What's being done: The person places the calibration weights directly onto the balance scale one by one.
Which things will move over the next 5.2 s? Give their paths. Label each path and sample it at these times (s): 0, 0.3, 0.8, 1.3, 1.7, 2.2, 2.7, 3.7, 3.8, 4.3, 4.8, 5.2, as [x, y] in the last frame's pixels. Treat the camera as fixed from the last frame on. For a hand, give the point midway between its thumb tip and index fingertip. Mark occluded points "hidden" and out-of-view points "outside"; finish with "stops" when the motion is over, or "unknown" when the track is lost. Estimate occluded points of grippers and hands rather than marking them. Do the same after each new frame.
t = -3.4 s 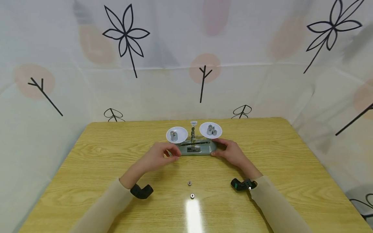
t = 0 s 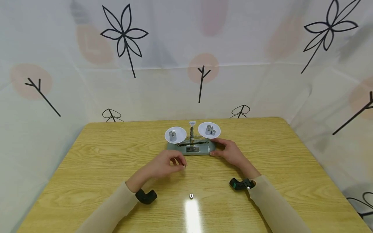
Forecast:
small silver calibration weight: [184, 167] [180, 158] [175, 145] [174, 139] stops
left hand: [190, 168] [185, 160] [180, 146] [180, 140] [180, 139] [179, 140] [179, 139] [178, 149] [179, 151] [185, 165] [194, 185] [197, 193]

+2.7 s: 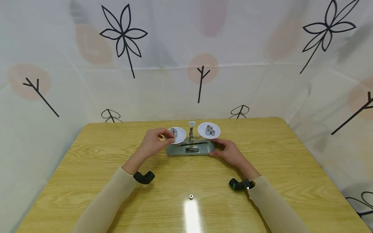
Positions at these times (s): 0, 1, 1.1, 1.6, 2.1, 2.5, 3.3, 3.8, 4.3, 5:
left hand: [179, 140] [178, 149] [179, 151] [184, 165] [194, 185] [197, 194] stops

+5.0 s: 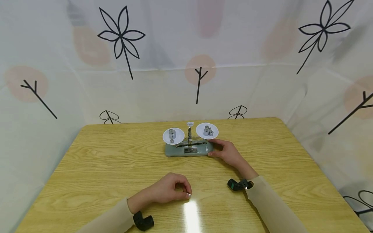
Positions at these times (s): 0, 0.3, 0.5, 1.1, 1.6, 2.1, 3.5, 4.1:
small silver calibration weight: [189, 195] [189, 192] [188, 188] [181, 171] [170, 152] [167, 140] [171, 139] [172, 139]
left hand: [195, 197] [194, 194] [193, 190] [186, 172] [176, 152] [172, 141] [177, 141] [176, 141]

